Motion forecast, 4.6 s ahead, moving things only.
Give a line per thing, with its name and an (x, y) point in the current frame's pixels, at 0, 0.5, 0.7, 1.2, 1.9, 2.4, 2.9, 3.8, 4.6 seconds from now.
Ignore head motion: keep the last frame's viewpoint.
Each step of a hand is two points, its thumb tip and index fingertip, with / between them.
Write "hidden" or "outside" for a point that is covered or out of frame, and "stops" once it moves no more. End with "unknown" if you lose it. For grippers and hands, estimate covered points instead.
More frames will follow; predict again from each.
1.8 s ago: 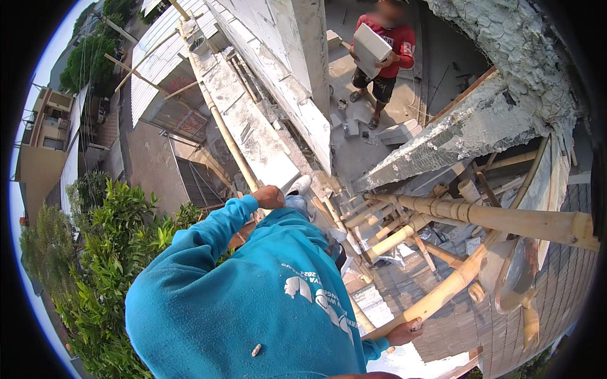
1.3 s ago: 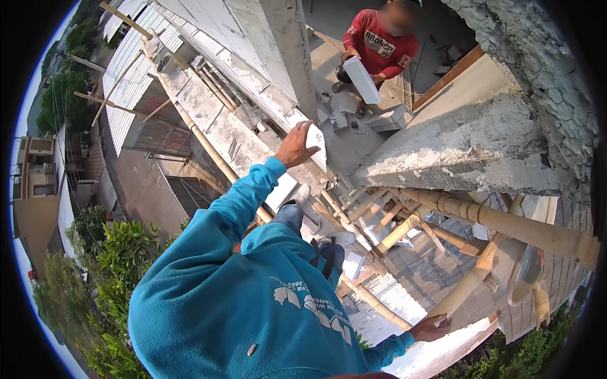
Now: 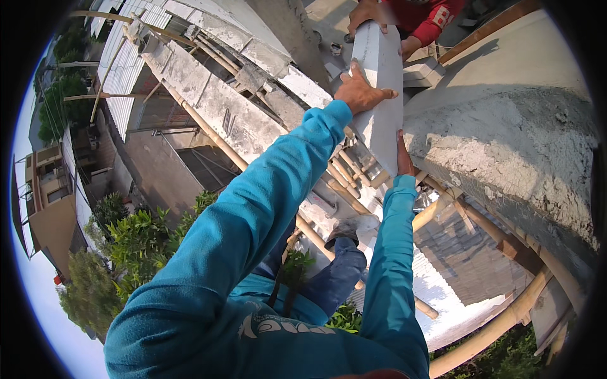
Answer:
white angle-cut concrete block: (379, 99) (415, 168) (394, 247) (365, 307) (363, 261) (340, 247) (350, 295) (340, 288) (264, 204)
left hand: (392, 98)/(346, 65) (385, 140)/(362, 102) (364, 197)/(346, 150) (334, 247)/(343, 229) (321, 201)/(323, 206) (326, 182)/(330, 183) (326, 249)/(338, 203) (374, 238)/(358, 217) (310, 203)/(316, 183)
right hand: (399, 130)/(392, 134) (420, 197)/(400, 185) (393, 213)/(375, 204) (368, 266)/(356, 260) (352, 262)/(341, 253) (344, 253)/(338, 241) (362, 282)/(353, 269) (394, 241)/(365, 226) (353, 225)/(368, 190)

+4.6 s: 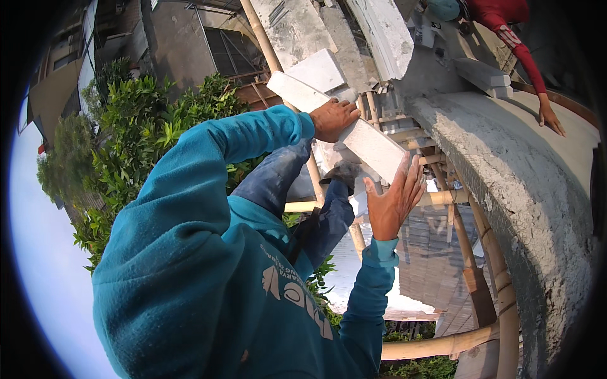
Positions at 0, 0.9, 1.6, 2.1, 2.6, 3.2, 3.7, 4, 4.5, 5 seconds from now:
white angle-cut concrete block: (341, 126) (311, 77) (312, 74) (315, 76) (323, 71) (322, 75) (311, 57) (308, 58) stops
hand saw with yellow handle: hidden hidden (444, 63) (443, 88) (391, 141) (378, 134) (350, 100) (343, 101) (352, 91) (341, 96)
left hand: (336, 132)/(353, 115) (300, 79)/(315, 66) (304, 75)/(322, 57) (320, 86)/(331, 67) (320, 77)/(324, 63) (318, 78)/(324, 63) (302, 55)/(316, 41) (294, 56)/(311, 40) (298, 51)/(309, 34) (318, 65)/(310, 34)
right hand: (376, 181)/(411, 157) (364, 121)/(379, 101) (461, 104)/(472, 84) (472, 84)/(471, 78) (403, 158)/(409, 152) (380, 171)/(388, 166) (354, 133)/(363, 128) (344, 133)/(353, 126) (359, 134)/(369, 126) (350, 134)/(359, 122)

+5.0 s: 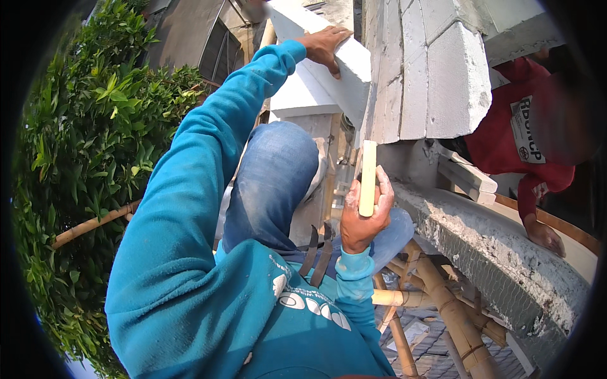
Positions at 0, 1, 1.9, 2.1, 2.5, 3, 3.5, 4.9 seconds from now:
white angle-cut concrete block: (324, 55) (328, 53) (313, 46) (317, 44) (312, 43) (303, 40) (300, 34) (298, 34)
hand saw with yellow handle: (369, 118) (371, 116) (345, 74) (352, 75) (363, 79) (364, 110) (354, 99) (351, 95)
left hand: (335, 74)/(352, 33) (347, 30)/(305, 20) (330, 20)/(296, 10) (332, 23)/(296, 12) (338, 31)/(308, 20) (338, 35)/(298, 25) (334, 36)/(297, 25) (332, 36)/(299, 24)
right hand: (353, 186)/(380, 173) (353, 182)/(381, 165) (331, 94)/(344, 80) (331, 87)/(346, 76) (352, 97)/(361, 83) (352, 168)/(374, 153) (342, 155)/(365, 133) (336, 153)/(363, 123)

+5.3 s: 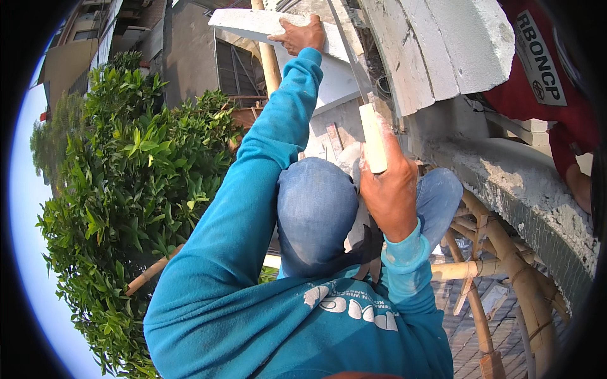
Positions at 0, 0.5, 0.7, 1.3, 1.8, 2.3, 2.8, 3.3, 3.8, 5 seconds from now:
hand saw with yellow handle: (360, 85) (361, 98) (373, 114) (364, 87) (376, 91) (367, 95) (374, 126) (365, 97) (368, 110) (363, 138)
right hand: (367, 163)/(379, 123) (375, 177)/(384, 143) (386, 189)/(394, 157) (376, 175)/(387, 139) (383, 167)/(397, 130) (379, 173)/(388, 134) (377, 203)/(394, 169) (370, 177)/(383, 144) (380, 188)/(391, 156) (367, 208)/(384, 175)

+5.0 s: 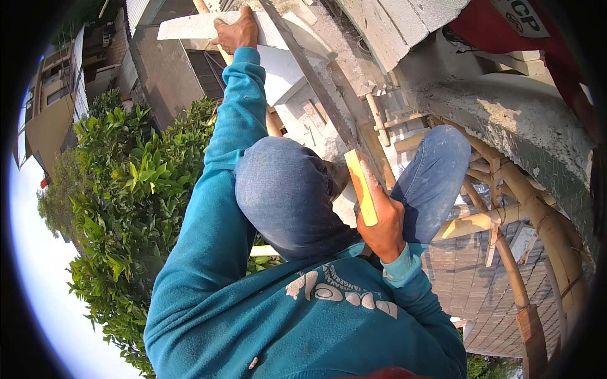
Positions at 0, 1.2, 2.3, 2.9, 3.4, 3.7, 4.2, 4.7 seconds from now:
hand saw with yellow handle: (330, 112) (319, 78) (332, 103) (327, 88) (353, 112) (322, 72) (335, 106) (322, 72)
right hand: (355, 185)/(361, 147) (351, 167)/(353, 125) (359, 176)/(361, 137) (353, 164)/(358, 124) (373, 184)/(382, 150) (345, 150)/(352, 110) (361, 176)/(364, 140) (349, 153)/(347, 117)

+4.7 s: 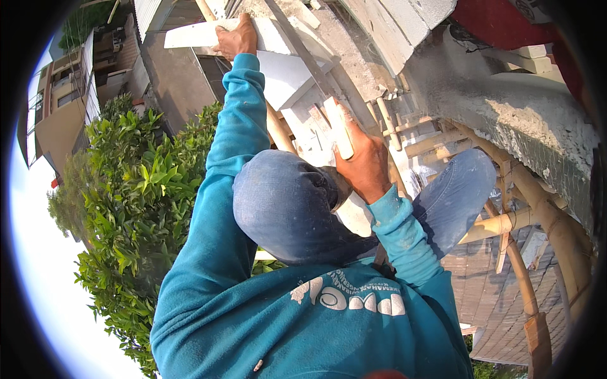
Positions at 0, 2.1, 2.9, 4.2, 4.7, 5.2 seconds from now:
hand saw with yellow handle: (317, 76) (321, 84) (318, 74) (321, 69) (317, 60) (320, 72)
right hand: (348, 157)/(344, 120) (348, 156)/(350, 122) (350, 141)/(349, 105) (347, 130)/(349, 97) (343, 118)/(344, 91) (346, 124)/(347, 96)

